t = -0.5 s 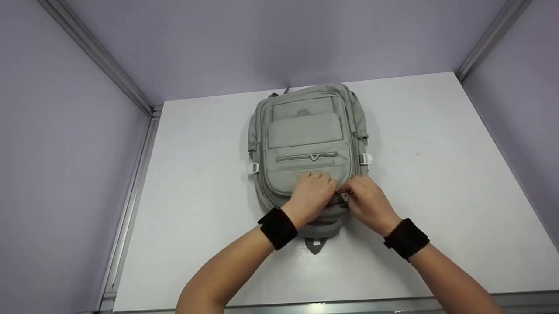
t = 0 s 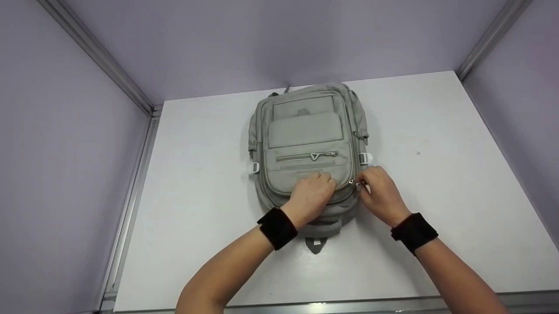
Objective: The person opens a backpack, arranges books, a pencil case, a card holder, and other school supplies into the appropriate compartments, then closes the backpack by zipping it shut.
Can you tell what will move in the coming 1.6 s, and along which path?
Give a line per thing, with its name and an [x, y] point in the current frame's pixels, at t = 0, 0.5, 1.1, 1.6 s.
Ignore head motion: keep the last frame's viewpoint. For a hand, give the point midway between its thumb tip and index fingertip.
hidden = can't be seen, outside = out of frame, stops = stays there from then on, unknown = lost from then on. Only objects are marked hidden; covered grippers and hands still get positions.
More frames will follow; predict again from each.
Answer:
metal backpack zipper pull: [355, 183] [360, 165] [357, 146] [355, 140]
right hand: [360, 182] [362, 164] [361, 143] [357, 138]

